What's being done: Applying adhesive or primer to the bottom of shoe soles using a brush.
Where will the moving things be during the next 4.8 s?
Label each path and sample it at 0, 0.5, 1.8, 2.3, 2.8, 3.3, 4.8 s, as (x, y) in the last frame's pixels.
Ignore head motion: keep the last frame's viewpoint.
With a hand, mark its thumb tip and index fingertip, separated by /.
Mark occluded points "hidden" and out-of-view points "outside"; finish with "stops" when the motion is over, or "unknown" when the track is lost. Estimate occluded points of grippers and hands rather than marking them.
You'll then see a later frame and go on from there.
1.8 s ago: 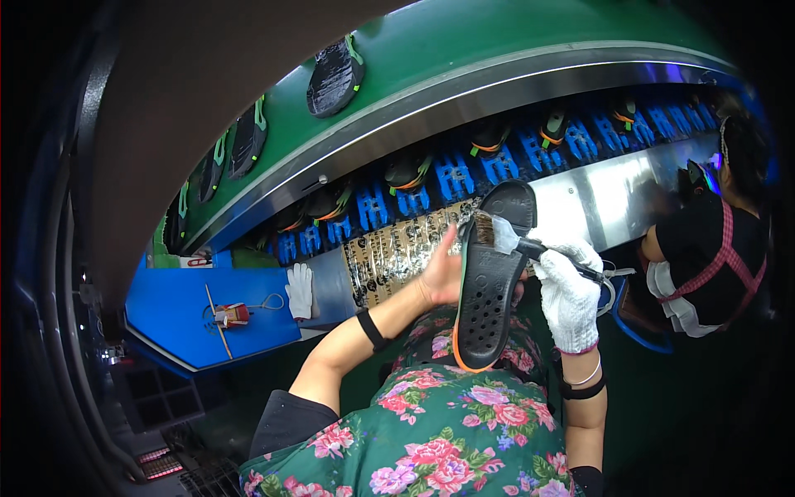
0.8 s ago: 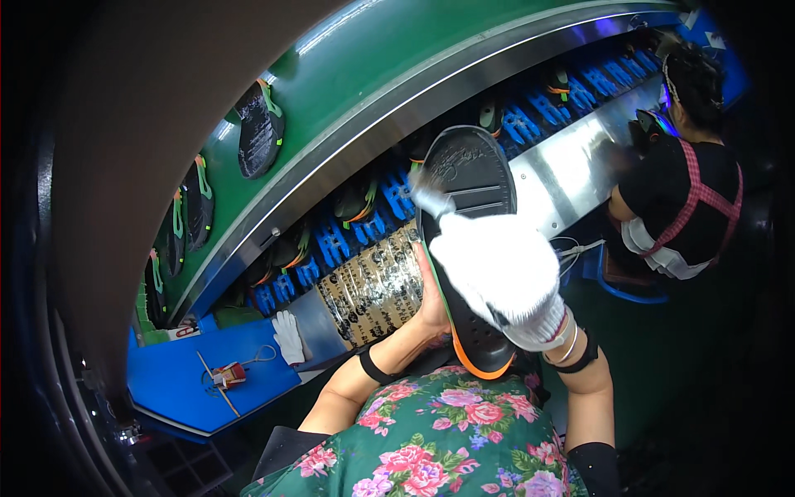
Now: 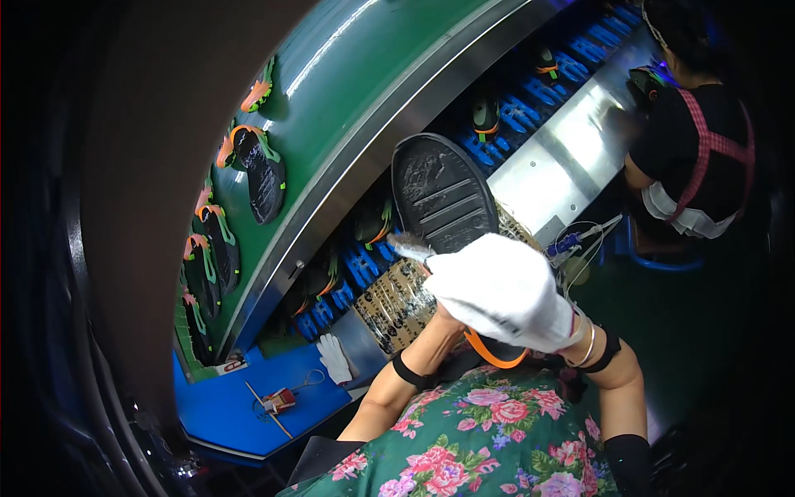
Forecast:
black shoe sole with orange and green trim: (462, 239) (450, 235) (420, 208) (398, 201) (391, 193) (385, 187) (392, 182)
black-handled glue brush with feed tube: (447, 271) (470, 235) (464, 258) (467, 279) (472, 271) (480, 283) (482, 296)
right hand: (471, 311)/(449, 278) (465, 278)/(450, 255) (466, 289)/(455, 276) (467, 295)/(459, 279) (477, 286)/(472, 269) (482, 295)/(478, 280) (483, 320)/(472, 309)

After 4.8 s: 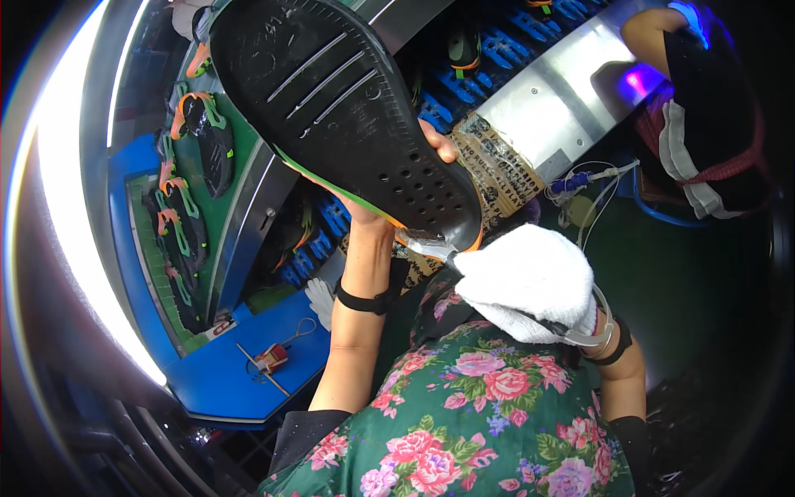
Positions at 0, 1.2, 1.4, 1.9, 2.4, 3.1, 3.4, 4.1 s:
black shoe sole with orange and green trim: (352, 124) (354, 122) (357, 117) (369, 120) (402, 127) (446, 122) (467, 128) (479, 165)
black-handled glue brush with feed tube: (472, 270) (483, 263) (482, 266) (493, 258) (484, 247) (479, 240) (473, 268) (469, 259)
left hand: (304, 156)/(418, 133) (316, 145)/(421, 129) (323, 140)/(421, 125) (331, 137)/(429, 129) (313, 126)/(441, 97) (333, 108)/(464, 101) (371, 96)/(470, 107) (436, 105)/(481, 151)
right hand: (472, 297)/(458, 290) (483, 280)/(475, 266) (490, 275)/(488, 261) (493, 272)/(493, 260) (486, 267)/(481, 253) (481, 266)/(473, 257) (477, 284)/(466, 274) (473, 282)/(453, 271)

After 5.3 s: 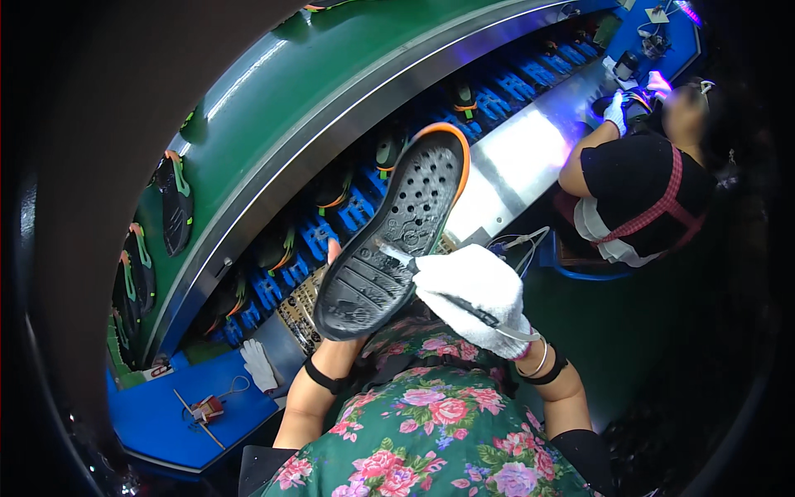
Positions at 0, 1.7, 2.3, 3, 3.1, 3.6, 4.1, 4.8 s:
black shoe sole with orange and green trim: (397, 234) (376, 210) (359, 198) (345, 200) (338, 196) (340, 199) (345, 205) (395, 201)
black-handled glue brush with feed tube: (437, 278) (398, 239) (391, 264) (404, 295) (407, 283) (412, 298) (423, 321) (428, 341)
left hand: (330, 249)/(376, 237) (342, 232)/(408, 201) (321, 209)/(391, 172) (314, 201)/(382, 157) (305, 202)/(383, 157) (298, 208)/(386, 167) (301, 222)/(389, 187) (326, 207)/(406, 195)
right hand: (426, 295)/(422, 282) (404, 264)/(391, 246) (394, 280)/(379, 264) (400, 307)/(388, 295) (407, 305)/(398, 291) (412, 313)/(402, 303) (421, 332)/(421, 324) (433, 355)/(429, 346)

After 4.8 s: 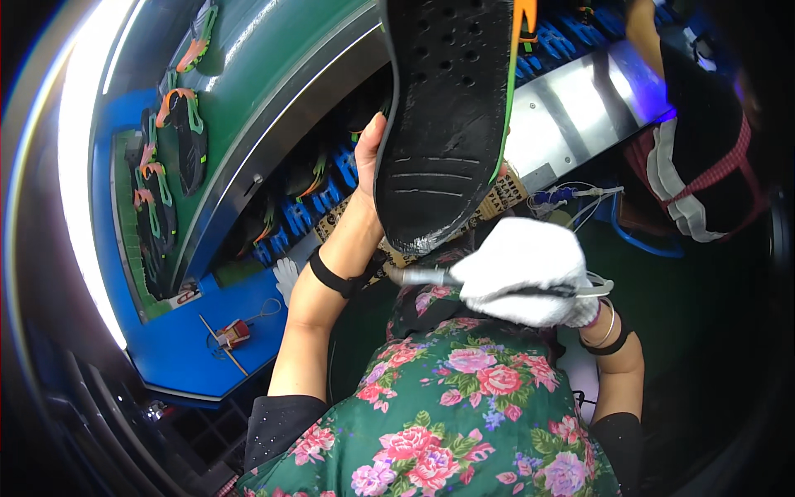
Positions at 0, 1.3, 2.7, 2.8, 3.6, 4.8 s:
black shoe sole with orange and green trim: (445, 106) (397, 85) (274, 75) (254, 68) outside outside
black-handled glue brush with feed tube: (472, 280) (437, 257) (515, 187) (510, 187) (517, 186) (573, 160)
left hand: (357, 106)/(459, 101) (320, 104)/(457, 89) (228, 126)/(327, 52) (204, 130)/(300, 43) (243, 72)/(298, 30) (212, 63)/(208, 42)
right hand: (476, 297)/(472, 287) (446, 270)/(442, 258) (516, 193)/(500, 171) (521, 187)/(507, 164) (514, 187)/(506, 172) (577, 161)/(571, 154)

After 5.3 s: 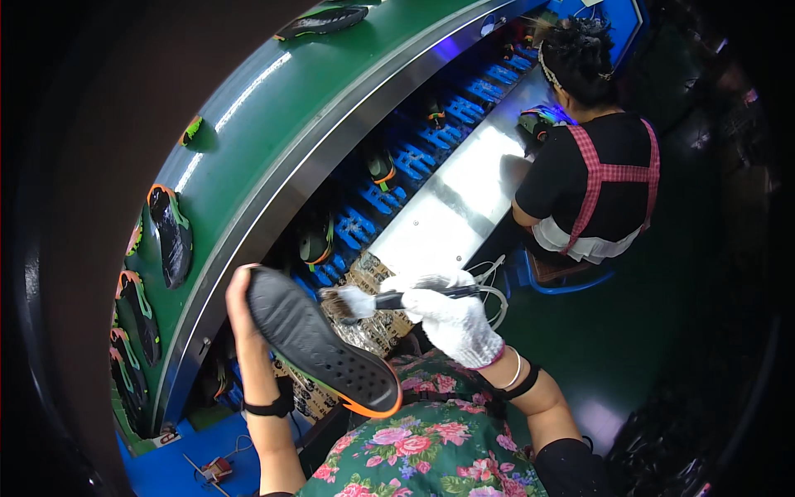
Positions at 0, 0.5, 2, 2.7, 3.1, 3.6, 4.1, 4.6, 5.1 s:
black-handled glue brush with feed tube: (400, 298) (384, 289) (328, 298) (330, 324) (346, 317) (353, 341) (362, 344) (377, 331) (373, 346)
black shoe sole with orange and green trim: (320, 345) (375, 324) (338, 281) (326, 285) (315, 281) (292, 281) (284, 276) (280, 271) (277, 268)
left hand: (235, 272)/(255, 270) (325, 313)/(394, 309) (292, 301)/(339, 263) (308, 304)/(360, 285) (275, 300)/(349, 277) (276, 293)/(333, 278) (266, 297)/(325, 275) (272, 289)/(325, 273) (268, 289)/(331, 276)
right hand: (407, 302)/(400, 286) (387, 302)/(379, 282) (347, 317)/(331, 299) (351, 335)/(325, 318) (353, 343)/(331, 332) (364, 351)/(350, 344) (371, 353)/(363, 347) (380, 345)/(372, 333) (382, 355)/(373, 342)

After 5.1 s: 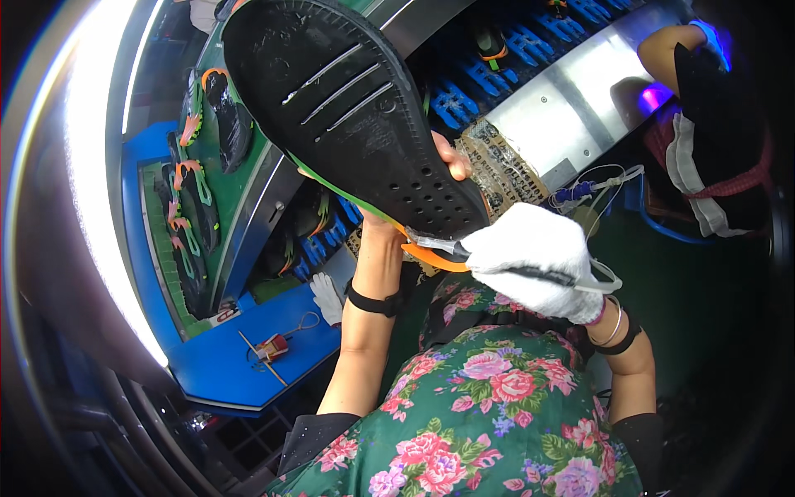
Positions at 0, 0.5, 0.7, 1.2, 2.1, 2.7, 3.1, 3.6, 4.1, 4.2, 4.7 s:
black-handled glue brush with feed tube: (478, 257) (488, 254) (483, 260) (486, 260) (504, 259) (517, 261) (512, 240) (493, 263) (530, 175) (538, 167) (530, 203)
black shoe sole with orange and green trim: (356, 132) (359, 117) (366, 112) (384, 111) (391, 107) (435, 119) (462, 120) (488, 140) (467, 153) (476, 160) (471, 168)
left hand: (342, 161)/(436, 148) (339, 145)/(438, 130) (306, 152)/(432, 118) (345, 142)/(443, 119) (372, 130)/(457, 124) (354, 123)/(473, 100) (359, 110)/(484, 97) (427, 105)/(483, 122) (435, 138)/(487, 135) (445, 158)/(485, 148) (394, 174)/(470, 161)
right hand: (485, 271)/(480, 253) (494, 273)/(484, 257) (488, 283)/(471, 275) (489, 285)/(470, 279) (507, 276)/(508, 263) (515, 270)/(516, 259) (512, 266)/(505, 254) (500, 284)/(481, 278) (528, 191)/(523, 169) (527, 182)/(524, 162) (525, 220)/(526, 204)

